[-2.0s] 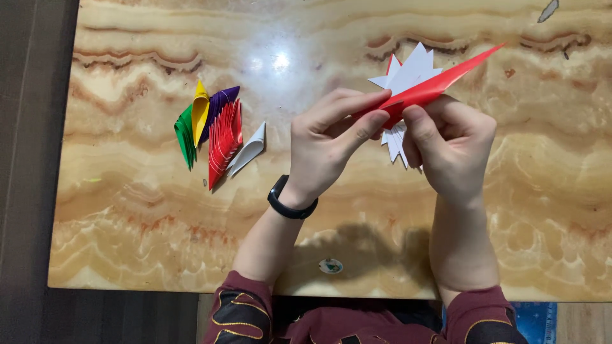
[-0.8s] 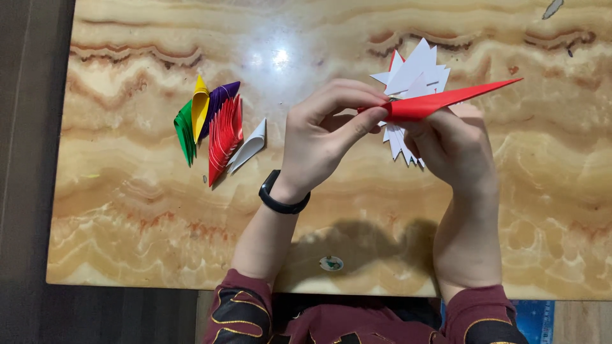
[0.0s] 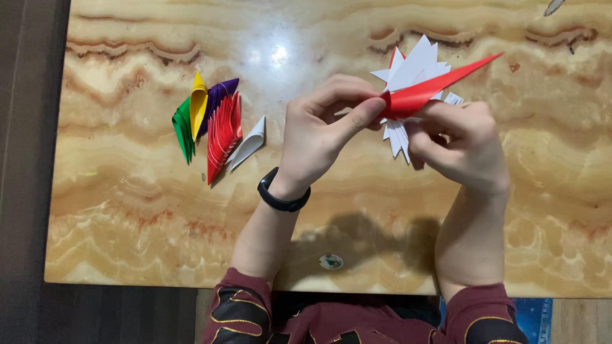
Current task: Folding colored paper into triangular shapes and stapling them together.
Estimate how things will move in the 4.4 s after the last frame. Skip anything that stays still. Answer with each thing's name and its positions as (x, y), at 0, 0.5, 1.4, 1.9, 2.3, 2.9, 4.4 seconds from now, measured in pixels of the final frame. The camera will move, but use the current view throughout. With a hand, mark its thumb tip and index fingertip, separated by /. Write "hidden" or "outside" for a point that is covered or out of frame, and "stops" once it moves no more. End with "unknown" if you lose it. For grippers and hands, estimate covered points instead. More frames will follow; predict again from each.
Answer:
red paper cone: (427, 90) (440, 101) (438, 124) (447, 102) (437, 99) (405, 70) (415, 81)
small cream stapler: (400, 100) (400, 100) (400, 100) (400, 100) (400, 100) (400, 100) (406, 118)
left hand: (377, 109)/(379, 104) (391, 129)/(393, 108) (391, 128)/(393, 116) (391, 121)/(397, 111) (388, 112)/(392, 101) (370, 90)/(374, 84) (374, 96)/(377, 88)
right hand: (416, 137)/(412, 129) (413, 130)/(401, 136) (397, 140)/(394, 135) (401, 128)/(400, 127) (393, 127)/(393, 118) (402, 112)/(408, 105) (399, 143)/(400, 92)

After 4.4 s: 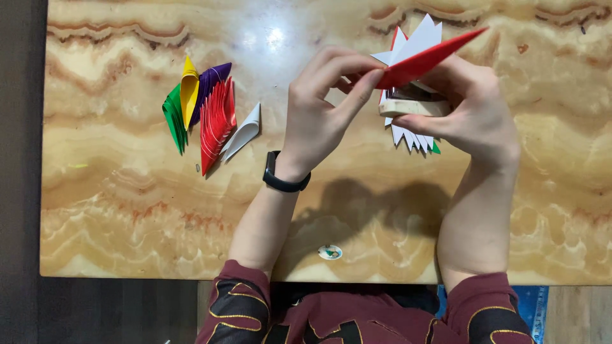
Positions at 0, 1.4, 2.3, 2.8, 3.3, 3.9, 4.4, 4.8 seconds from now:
red paper cone: (424, 61) (445, 79) (396, 48) (427, 71) (431, 49) (307, 80) (244, 95) (241, 95)
small cream stapler: (413, 103) (424, 103) (406, 77) stops
stack of nested red paper cones: (217, 122) (217, 122) (217, 122) (217, 122) (217, 122) (205, 104) (223, 113) (227, 117)
left hand: (377, 78)/(381, 69) (397, 119)/(394, 78) (366, 85)/(370, 62) (387, 100)/(392, 81) (306, 89)/(305, 79) (220, 123)/(191, 101) (230, 130)/(221, 105) (237, 126)/(227, 101)
right hand: (402, 129)/(405, 74) (401, 124)/(412, 87) (428, 60)/(421, 40) (472, 42)/(468, 39) (489, 49)/(466, 57) (337, 63)/(335, 59) (249, 75)/(240, 54) (253, 122)/(245, 113)

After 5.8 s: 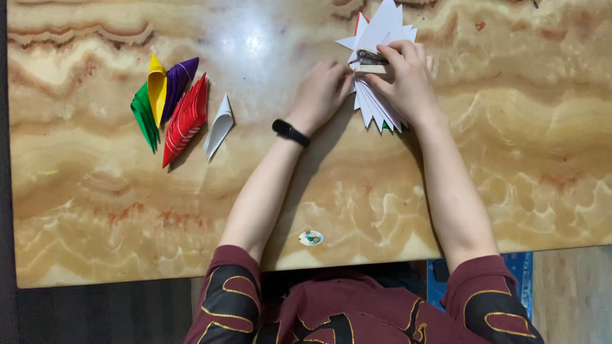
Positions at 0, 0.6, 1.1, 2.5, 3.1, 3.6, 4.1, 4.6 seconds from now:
small cream stapler: (374, 65) (373, 71) (369, 72) (386, 73) (386, 73) (386, 73) (378, 73) (373, 60)
red paper triangle: hidden hidden (341, 16) (312, 63) (307, 59) (306, 60) (297, 66) (299, 59)
red paper triangle with white back: hidden hidden (357, 15) (277, 57) (363, 35) (348, 41) (282, 64) (282, 64)
left hand: (348, 78)/(348, 73) (367, 27)/(361, 24) (342, 29)/(335, 34) (318, 73)/(301, 82) (312, 69)/(306, 72) (311, 69)/(304, 73) (302, 66)/(301, 73) (322, 89)/(315, 62)
right hand: (369, 78)/(376, 49) (364, 81)/(372, 58) (365, 84)/(373, 59) (408, 32)/outside (424, 30)/(428, 21) (399, 60)/outside (366, 91)/(372, 61) (366, 68)/(373, 49)

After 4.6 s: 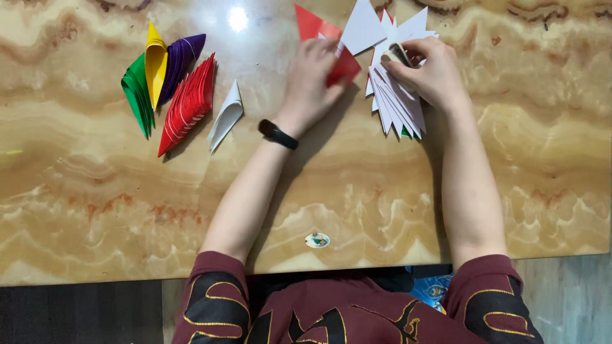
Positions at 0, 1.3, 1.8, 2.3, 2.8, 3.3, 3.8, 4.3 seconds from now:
red paper triangle: (327, 46) (342, 78) (376, 55) (364, 102) (354, 91) (353, 90) (346, 103) (336, 110)
left hand: (345, 81)/(343, 51) (342, 84)/(344, 75) (350, 93)/(351, 70) (345, 92)/(345, 88) (317, 65)/(321, 73) (310, 61)/(321, 59) (328, 78)/(341, 73) (315, 121)/(316, 97)
right hand: (392, 66)/(400, 47) (363, 83)/(361, 65) (398, 58)/(416, 26) (365, 96)/(371, 91) (388, 82)/(386, 83) (383, 81)/(380, 81) (372, 91)/(366, 95) (350, 121)/(348, 114)

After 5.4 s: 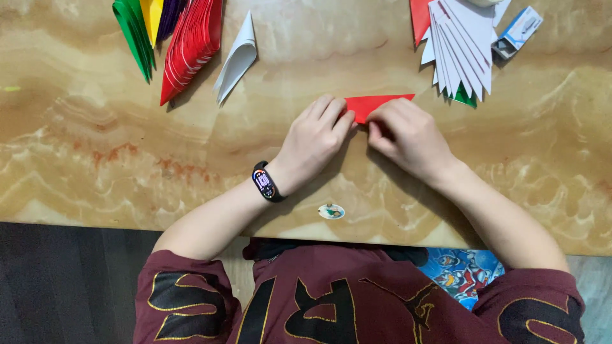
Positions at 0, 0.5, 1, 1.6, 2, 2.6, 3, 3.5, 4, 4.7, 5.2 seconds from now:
red paper triangle: (368, 106) (364, 111) (364, 114) (363, 113) (362, 113) (360, 117) (356, 115) (357, 110) (363, 110) (390, 94) (395, 86)
left hand: (358, 121)/(353, 109) (350, 110)/(345, 110) (349, 110)/(345, 110) (349, 108)/(344, 109) (350, 111)/(345, 112) (341, 118)/(329, 116) (350, 155)/(349, 117) (359, 159)/(355, 116) (364, 150)/(363, 113) (376, 101)/(382, 72) (395, 100)/(392, 73)
right hand: (370, 122)/(371, 118) (377, 109)/(375, 104) (378, 105)/(383, 103) (376, 103)/(384, 104) (357, 136)/(357, 109) (362, 140)/(358, 111) (364, 139)/(355, 109) (363, 135)/(357, 105) (369, 152)/(372, 117) (386, 132)/(387, 106) (408, 112)/(408, 107)

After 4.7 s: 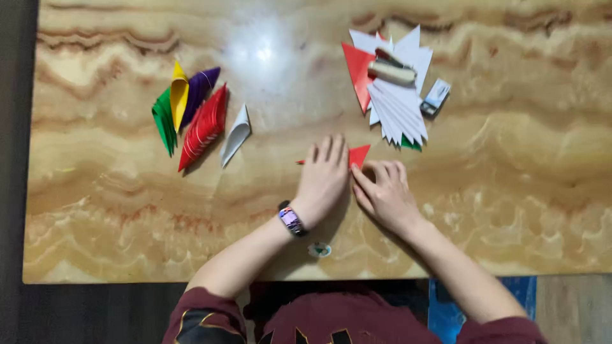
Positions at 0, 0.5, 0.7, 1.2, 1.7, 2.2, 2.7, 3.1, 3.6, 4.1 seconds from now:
red paper triangle: (350, 157) (353, 150) (353, 144) (321, 70) (341, 59) (338, 80) (354, 91) (351, 88) (383, 67) (407, 75)
left hand: (340, 163)/(340, 142) (355, 161)/(347, 141) (355, 156)/(351, 136) (335, 97)/(335, 77) (335, 63)/(321, 54) (354, 84)/(334, 76) (341, 89)/(336, 92) (335, 84)/(333, 84) (353, 100)/(349, 92) (352, 107)/(354, 91)
right hand: (354, 186)/(350, 166) (367, 169)/(366, 165) (363, 164)/(364, 148) (343, 76)/(343, 65) (362, 56)/(368, 49) (349, 75)/(355, 78) (358, 89)/(361, 93) (362, 86)/(355, 101) (388, 89)/(386, 76) (378, 115)/(385, 102)

